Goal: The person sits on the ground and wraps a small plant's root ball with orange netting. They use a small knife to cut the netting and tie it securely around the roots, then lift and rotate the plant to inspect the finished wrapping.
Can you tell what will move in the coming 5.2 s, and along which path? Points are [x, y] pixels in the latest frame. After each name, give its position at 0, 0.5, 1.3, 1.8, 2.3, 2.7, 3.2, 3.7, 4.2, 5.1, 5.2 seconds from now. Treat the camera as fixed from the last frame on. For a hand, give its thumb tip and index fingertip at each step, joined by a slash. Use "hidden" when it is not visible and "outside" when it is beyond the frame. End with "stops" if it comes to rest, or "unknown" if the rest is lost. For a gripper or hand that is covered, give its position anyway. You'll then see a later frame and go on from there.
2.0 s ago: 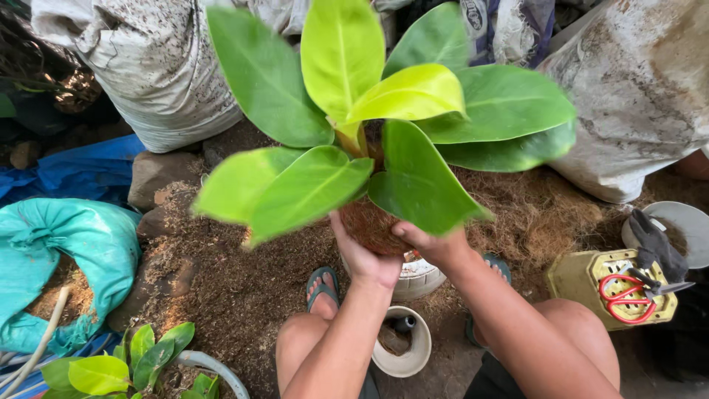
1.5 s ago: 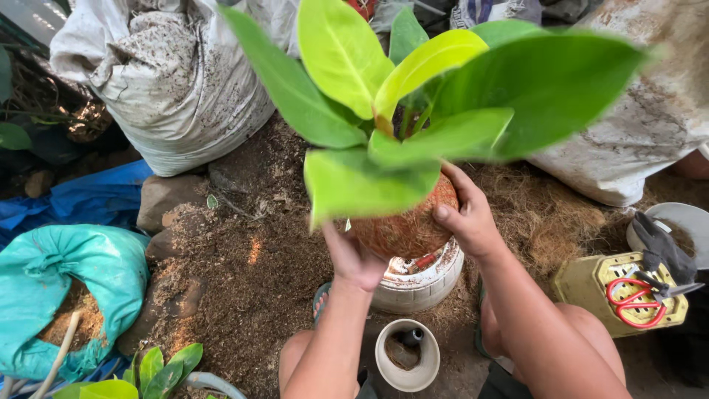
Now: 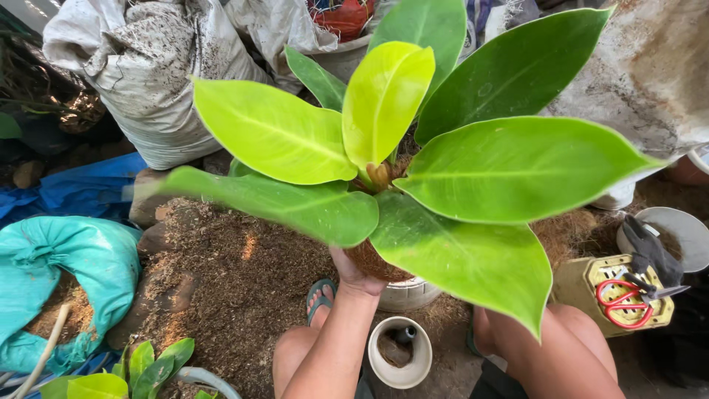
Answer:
leafy plant with fiber-wrapped root ball: [382, 177] [387, 182] [421, 168] [392, 177] [383, 177] [386, 160] [408, 174] [407, 160] [401, 167] [415, 167] [409, 167]
left hand: [341, 216]/[372, 201] [342, 219]/[361, 198] [337, 210]/[381, 195] [344, 210]/[373, 192] [335, 227]/[358, 198] [334, 229]/[362, 202] [365, 222]/[392, 205] [340, 222]/[365, 196] [345, 214]/[372, 195] stops
right hand: [470, 196]/[443, 186] [451, 215]/[433, 205] [462, 188]/[431, 185] [419, 223]/[423, 187] [418, 229]/[427, 182] [436, 213]/[435, 168] [479, 194]/[432, 172] [453, 195]/[437, 178] [433, 201]/[425, 185] [414, 219]/[412, 201] [413, 218]/[421, 197]

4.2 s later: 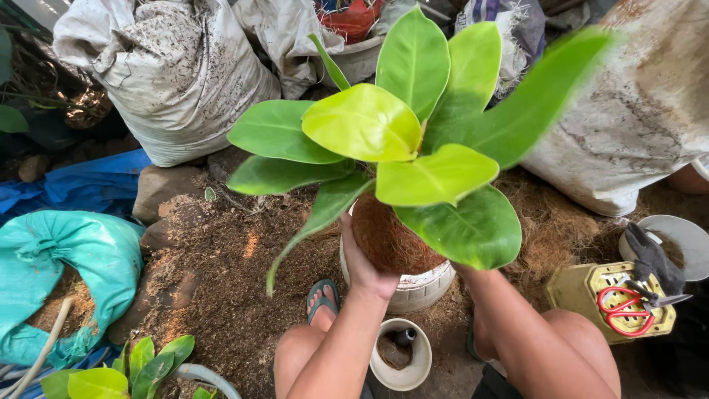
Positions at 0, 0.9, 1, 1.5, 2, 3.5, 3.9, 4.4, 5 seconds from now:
leafy plant with fiber-wrapped root ball: [404, 166] [419, 167] [412, 167] [431, 183] [418, 191] [409, 173] [427, 159] [434, 160] [434, 159]
left hand: [348, 213]/[376, 194] [346, 213]/[380, 191] [345, 215]/[375, 194] [352, 217]/[378, 204] [346, 216]/[374, 202] [337, 195]/[373, 181] [361, 198]/[396, 197] [434, 229]/[412, 198] [412, 260]/[350, 211]
right hand: [435, 202]/[428, 185] [417, 219]/[415, 201] [416, 218]/[424, 197] [413, 212]/[409, 201] [389, 227]/[398, 204] [461, 180]/[429, 174] [465, 182]/[428, 179] [462, 188]/[430, 179] [468, 207]/[435, 192]

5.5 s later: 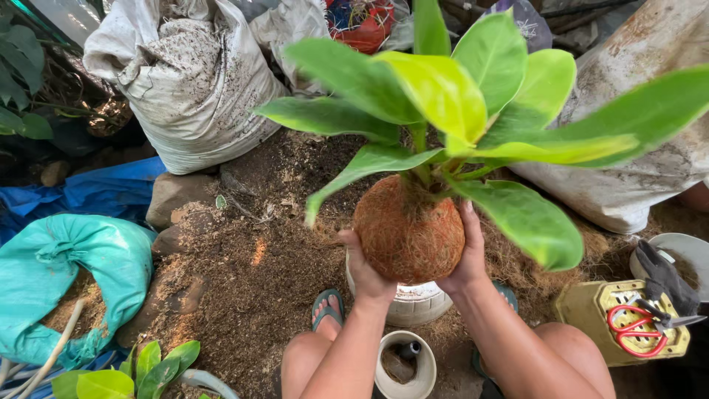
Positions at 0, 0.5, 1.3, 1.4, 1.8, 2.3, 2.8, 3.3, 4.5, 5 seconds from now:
leafy plant with fiber-wrapped root ball: [427, 172] [452, 168] [439, 194] [443, 193] [425, 195] [443, 178] [422, 188] [421, 188] [409, 202] [418, 198]
left hand: [341, 234]/[380, 205] [377, 235]/[383, 197] [344, 207]/[366, 191] [333, 213]/[366, 192] [339, 220]/[380, 200] [340, 212]/[374, 200] [338, 210]/[389, 205] [341, 216]/[383, 204] [351, 224]/[382, 210] [373, 232]/[400, 221]
right hand: [471, 204]/[436, 192] [491, 203]/[450, 186] [456, 214]/[432, 207] [458, 213]/[434, 202] [460, 199]/[442, 187] [458, 197]/[437, 187] [440, 194]/[416, 185] [451, 201]/[422, 193] [454, 211]/[428, 208] [474, 202]/[436, 199]

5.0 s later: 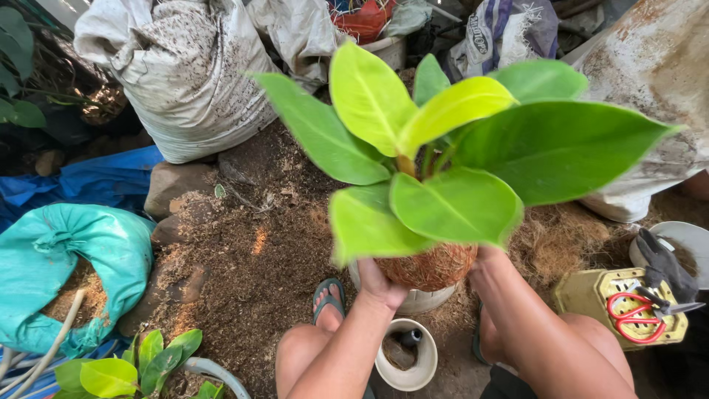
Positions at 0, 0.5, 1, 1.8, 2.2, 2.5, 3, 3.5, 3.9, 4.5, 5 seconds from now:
leafy plant with fiber-wrapped root ball: [419, 183] [386, 169] [395, 178] [436, 166] [432, 182] [438, 176] [444, 170] [392, 177] [345, 194] [305, 203] [304, 211]
left hand: [373, 220]/[401, 207] [358, 225]/[384, 202] [360, 200]/[394, 187] [346, 211]/[384, 200] [366, 208]/[392, 192] [366, 205]/[391, 185] [370, 201]/[396, 184] [419, 209]/[404, 185] [349, 182]/[359, 174] [293, 195]/[325, 187] [279, 192]/[303, 183]
right hand: [476, 185]/[437, 183] [478, 189]/[429, 183] [474, 182]/[435, 179] [470, 187]/[446, 186] [453, 208]/[436, 195] [459, 196]/[440, 191] [465, 191]/[442, 184] [444, 189]/[433, 182] [441, 202]/[430, 188] [427, 218]/[420, 216] [413, 239]/[406, 236]

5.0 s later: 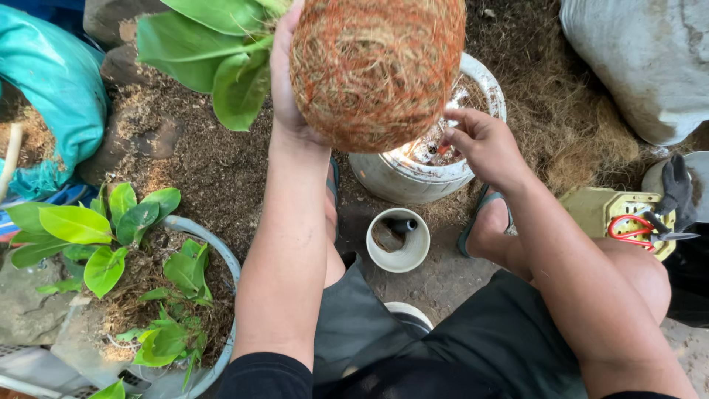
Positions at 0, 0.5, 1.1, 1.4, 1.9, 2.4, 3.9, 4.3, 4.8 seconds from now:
leafy plant with fiber-wrapped root ball: [332, 50] [355, 57] [388, 68] [385, 81] [341, 50] [272, 50] [354, 42] [339, 41] [336, 37]
small spool of orange thread: [444, 144] [430, 170] [413, 201] [404, 218] [413, 224] [408, 225] [391, 243] stops
left hand: [297, 9]/outside [331, 21]/[383, 22] [336, 27]/[381, 29] [345, 30]/[389, 34] [304, 8]/[355, 6] [208, 9]/[248, 3] outside/[365, 1] [328, 18]/[374, 27] [345, 18]/[360, 13]
right hand: [450, 126]/[440, 121] [463, 148]/[456, 148] [397, 231]/[401, 203] [443, 186]/[433, 189] [422, 220]/[419, 220] [411, 238]/[407, 241] [465, 158]/[455, 155] [442, 167]/[421, 130] [445, 184]/[445, 157]

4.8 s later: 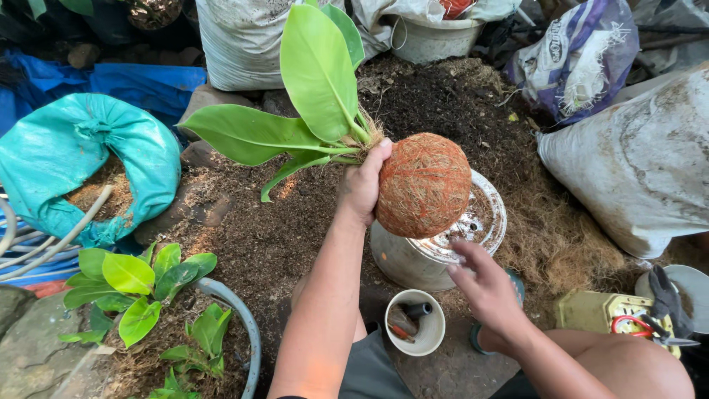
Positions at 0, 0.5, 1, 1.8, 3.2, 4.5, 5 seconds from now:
leafy plant with fiber-wrapped root ball: [377, 155] [373, 150] [401, 171] [390, 176] [408, 237] [376, 154] [419, 171]
small spool of orange thread: [401, 332] [401, 332] [411, 297] hidden hidden hidden hidden
left hand: [385, 144]/[394, 142] [376, 138]/[385, 137] [420, 176]/[421, 165] [373, 166]/[418, 156] [405, 239]/[430, 233] [361, 126]/[396, 135] [389, 155]/[430, 163]
right hand: [453, 272]/[453, 250] [412, 257]/[405, 258] [515, 231]/[506, 220] [460, 240]/[460, 215] [454, 200]/[450, 199] [461, 221]/[438, 211] [419, 271]/[408, 268]

